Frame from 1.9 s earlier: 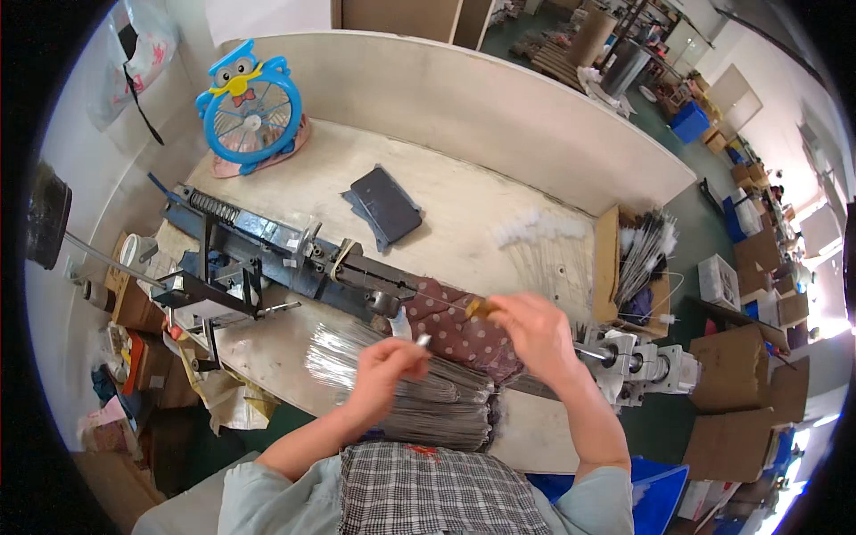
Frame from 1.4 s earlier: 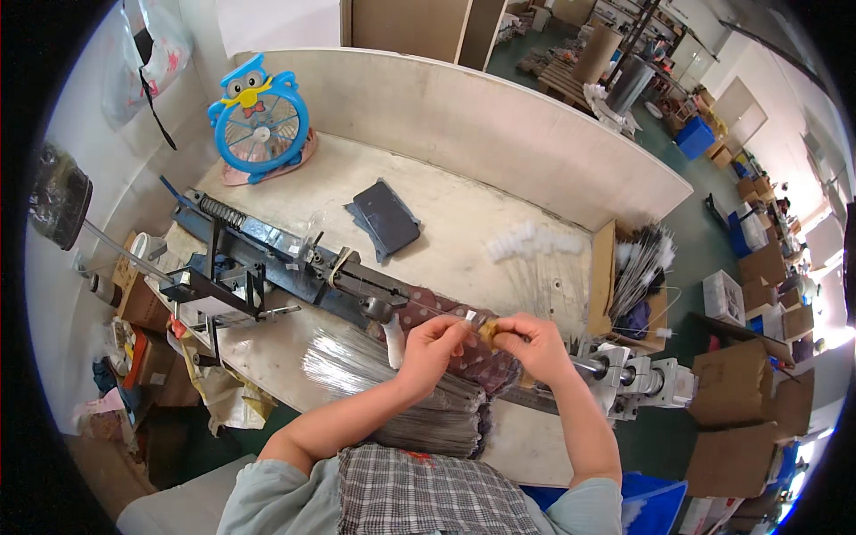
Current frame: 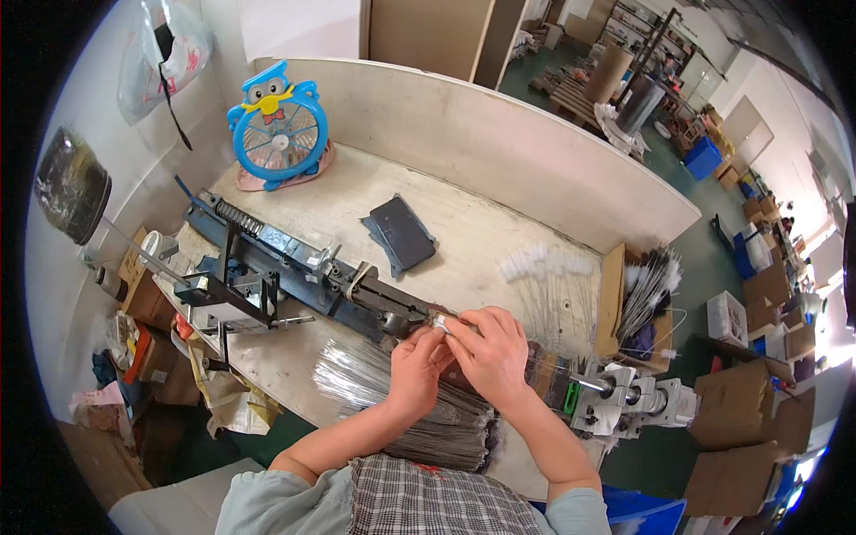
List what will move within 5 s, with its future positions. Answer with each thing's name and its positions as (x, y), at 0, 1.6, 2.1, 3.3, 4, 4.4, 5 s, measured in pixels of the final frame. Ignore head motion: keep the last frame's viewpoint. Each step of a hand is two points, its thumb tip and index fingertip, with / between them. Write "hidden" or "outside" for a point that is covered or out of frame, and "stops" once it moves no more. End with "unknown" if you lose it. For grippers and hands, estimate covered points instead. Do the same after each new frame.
small yellow brass comb tool: hidden (445, 318) hidden (442, 342) stops
white-wrapped clamp lever: (414, 354) (414, 354) (414, 354) (414, 354) (414, 354) (424, 361) (381, 338)
tuft of white bristles: (440, 322) (436, 324) (441, 326) (461, 330) stops
left hand: (433, 329)/(442, 334) (434, 330)/(440, 327) (440, 330)/(444, 328) (357, 346)/(362, 335) (235, 343)/(245, 343) (442, 364)/(431, 353) (464, 408)/(467, 421)
right hand: (455, 338)/(455, 321) (454, 342)/(455, 324) (457, 339)/(459, 325) (495, 399)/(495, 389) (517, 418)/(510, 410) (515, 425)/(505, 406) (650, 376)/(648, 360)

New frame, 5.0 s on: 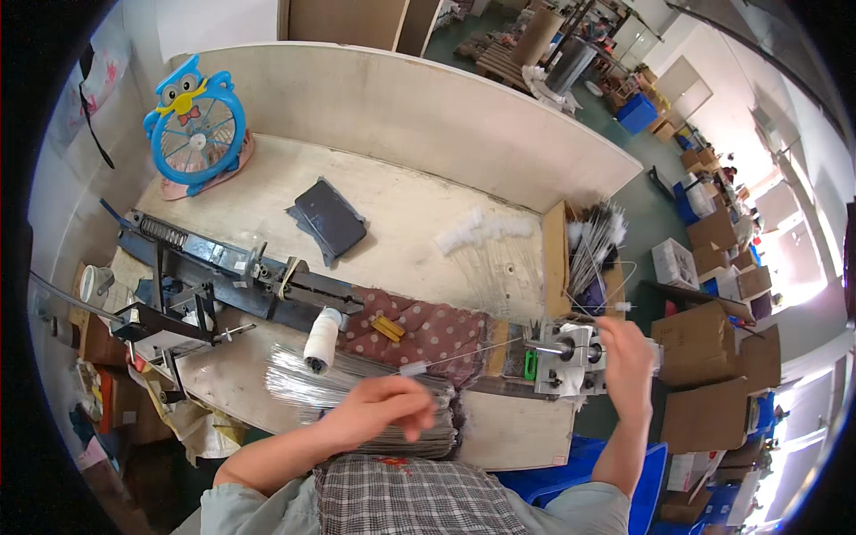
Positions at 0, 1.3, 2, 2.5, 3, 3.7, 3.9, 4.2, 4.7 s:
small yellow brass comb tool: (388, 328) (388, 328) (388, 328) (388, 342) (388, 355) (447, 325) (451, 345) (422, 316) (394, 320)
white-wrapped clamp lever: (322, 340) (322, 340) (366, 356) (356, 353) (353, 351) (353, 351) (353, 351) hidden hidden
thin metal brush wire: (588, 297) (483, 336) (396, 314) (439, 320) stops
tuft of white bristles: hidden hidden hidden hidden hidden (419, 319) (428, 315) (374, 306) (382, 311)
left hand: (422, 398)/(428, 409) (327, 358)/(334, 355) (370, 340)/(364, 348) (344, 345)/(332, 343) (226, 339)/(235, 343) (415, 329)/(421, 331) (424, 327)/(428, 328) (376, 320)/(381, 321) (370, 314)/(391, 324)
right hand: (610, 336)/(606, 320) (377, 323)/(374, 316) (416, 308)/(412, 299) (388, 346)/(392, 340) (398, 358)/(402, 349) (462, 329)/(460, 317) (465, 341)/(461, 329) (438, 322)/(439, 310) (400, 312)/(399, 309)

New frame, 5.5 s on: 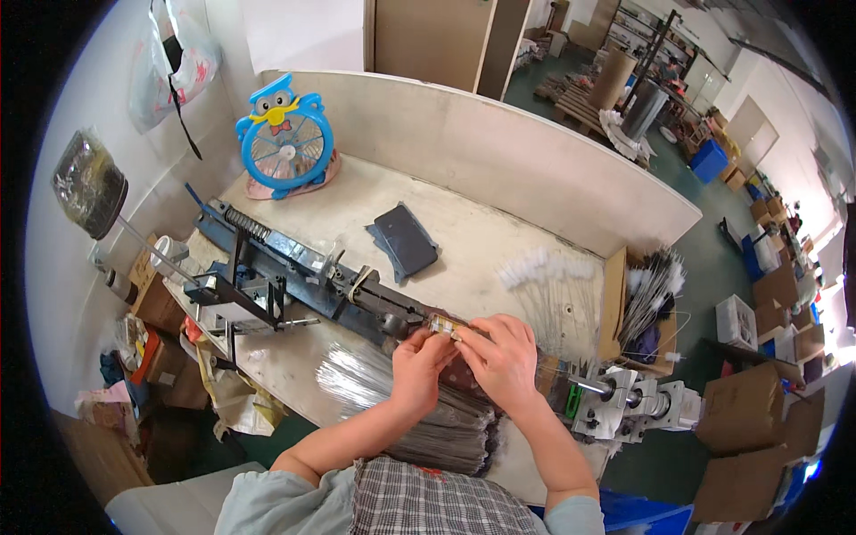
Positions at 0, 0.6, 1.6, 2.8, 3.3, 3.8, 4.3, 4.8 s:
small yellow brass comb tool: (448, 324) hidden hidden (433, 344) stops
thin metal brush wire: hidden hidden hidden hidden hidden hidden (478, 391) (572, 275)
tuft of white bristles: (441, 326) (439, 329) (440, 328) (461, 332) (461, 332) (461, 332) (461, 332) hidden
black cutter lever: (230, 344) (230, 344) (230, 344) (230, 344) (203, 334) (225, 346) stops
left hand: (442, 334)/(445, 334) (431, 331)/(441, 331) (438, 333)/(442, 330) (395, 347)/(408, 342) (191, 334)/(201, 340) (390, 354)/(397, 349) (357, 337)/(383, 365) (541, 373)/(545, 364)
right hand: (465, 346)/(465, 331) (452, 342)/(452, 323) (453, 341)/(453, 322) (478, 375)/(479, 367) (447, 409)/(452, 409) (486, 405)/(486, 403) (528, 405)/(522, 392) (575, 351)/(572, 338)

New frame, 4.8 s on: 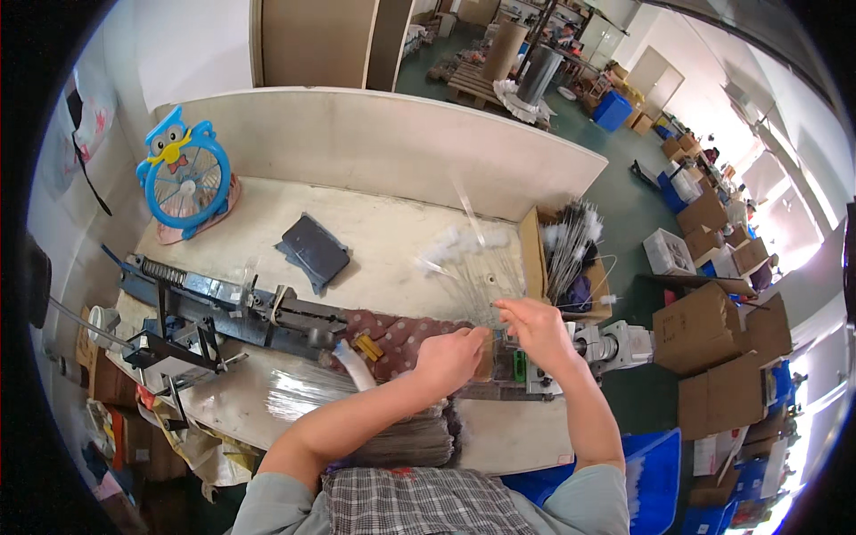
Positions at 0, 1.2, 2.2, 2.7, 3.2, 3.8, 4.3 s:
small yellow brass comb tool: (368, 348) (368, 348) (382, 354) (399, 348) (428, 326) (380, 320) (386, 324)
thin metal brush wire: (481, 247) hidden (440, 337) stops
tuft of white bristles: hidden hidden hidden (244, 361) (416, 330) (372, 322) (366, 326)
left hand: (480, 348)/(482, 338) (353, 349)/(351, 370) (245, 362)/(253, 362) (249, 367)/(253, 369) (408, 339)/(415, 340) (368, 330)/(374, 333) (345, 326)/(374, 326)
right hand: (507, 318)/(500, 307) (357, 329)/(362, 327) (392, 363)/(393, 353) (411, 355)/(408, 342) (444, 333)/(440, 323) (384, 323)/(386, 318) (383, 334)/(387, 321)

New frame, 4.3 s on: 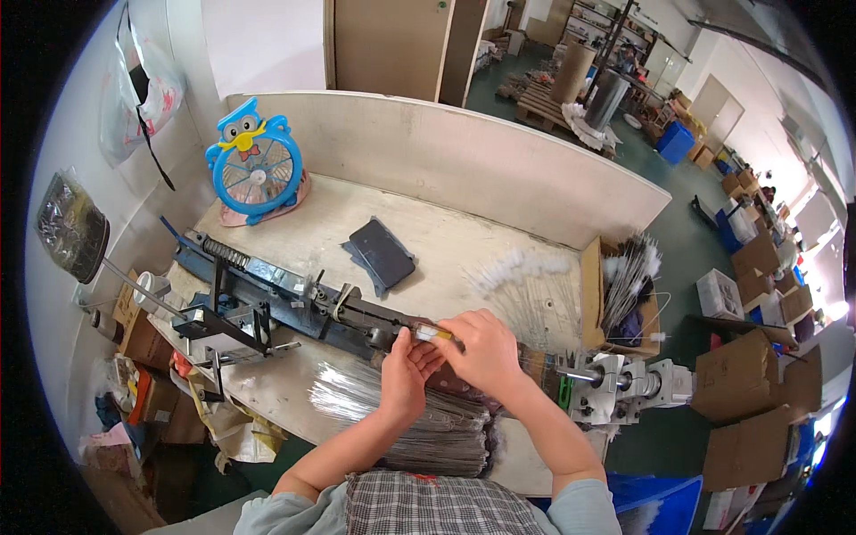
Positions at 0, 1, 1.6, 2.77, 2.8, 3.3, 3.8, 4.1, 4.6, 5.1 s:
small yellow brass comb tool: (441, 333) hidden hidden (422, 350) stops
white-wrapped clamp lever: (404, 369) (404, 369) (404, 369) (404, 369) (404, 369) (404, 369) (433, 379) (341, 344) stops
thin metal brush wire: (495, 354) (495, 354) (495, 354) (495, 354) (495, 354) (495, 354) (495, 354) (495, 354) (471, 355) hidden
thin metal brush wire: hidden hidden hidden hidden hidden hidden hidden (449, 401) (529, 304) (529, 342)
tuft of white bristles: (425, 333) (420, 333) (425, 336) (449, 339) (449, 339) (449, 339) (449, 339) (449, 339) (444, 354) hidden
left hand: (403, 330)/(430, 334) (421, 339)/(424, 339) (430, 339)/(429, 338) (319, 362)/(324, 353) (290, 360)/(294, 350) (221, 377)/(230, 376) (431, 358)/(442, 366) (341, 360)/(378, 382) (538, 360)/(539, 351) (499, 377)/(501, 365)
right hand: (439, 342)/(444, 330) (441, 349)/(437, 334) (451, 349)/(450, 334) (460, 398)/(460, 390) (459, 404)/(459, 396) (469, 415)/(464, 407) (484, 406)/(483, 397) (508, 408)/(505, 397) (565, 347)/(560, 337) (526, 357)/(527, 353)

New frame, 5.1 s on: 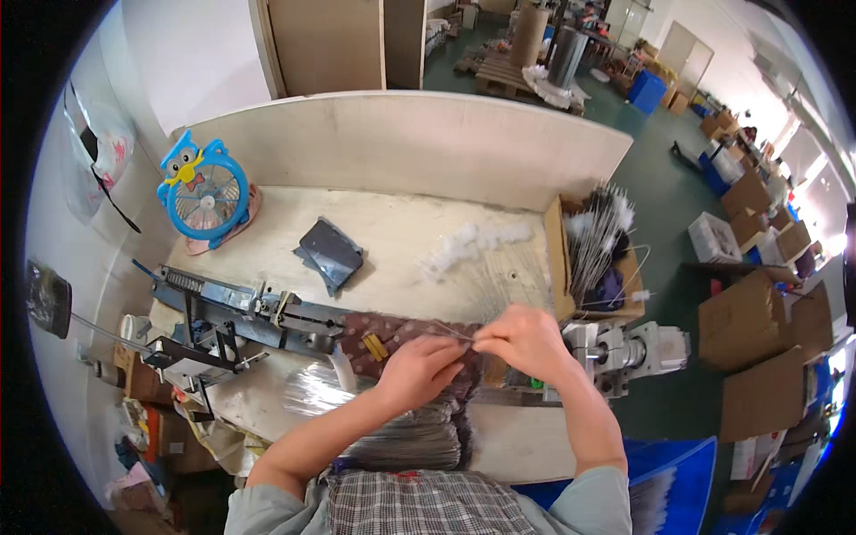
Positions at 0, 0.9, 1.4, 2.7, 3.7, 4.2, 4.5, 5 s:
small yellow brass comb tool: (376, 348) (376, 348) (374, 343) (424, 339) (419, 337) (392, 322) (381, 330) (371, 335)
white-wrapped clamp lever: (344, 369) (368, 367) (347, 361) (347, 367) (347, 367) hidden hidden hidden
thin metal brush wire: (455, 333) (382, 340) (340, 342) (340, 342) (340, 342) hidden hidden hidden
tuft of white bristles: hidden hidden hidden hidden (401, 337) (369, 327) stops
left hand: (459, 366)/(461, 352) (373, 362)/(356, 379) (369, 370)/(360, 366) (290, 364)/(302, 371) (398, 345)/(408, 349) (371, 338)/(380, 339) (366, 338)/(377, 343) (344, 331)/(374, 328)
right hand: (480, 342)/(483, 338) (367, 331)/(367, 327) (376, 346)/(381, 338) (444, 342)/(442, 332) (434, 341)/(433, 329) (408, 327)/(413, 319) (387, 330)/(390, 323) (373, 343)/(374, 321)

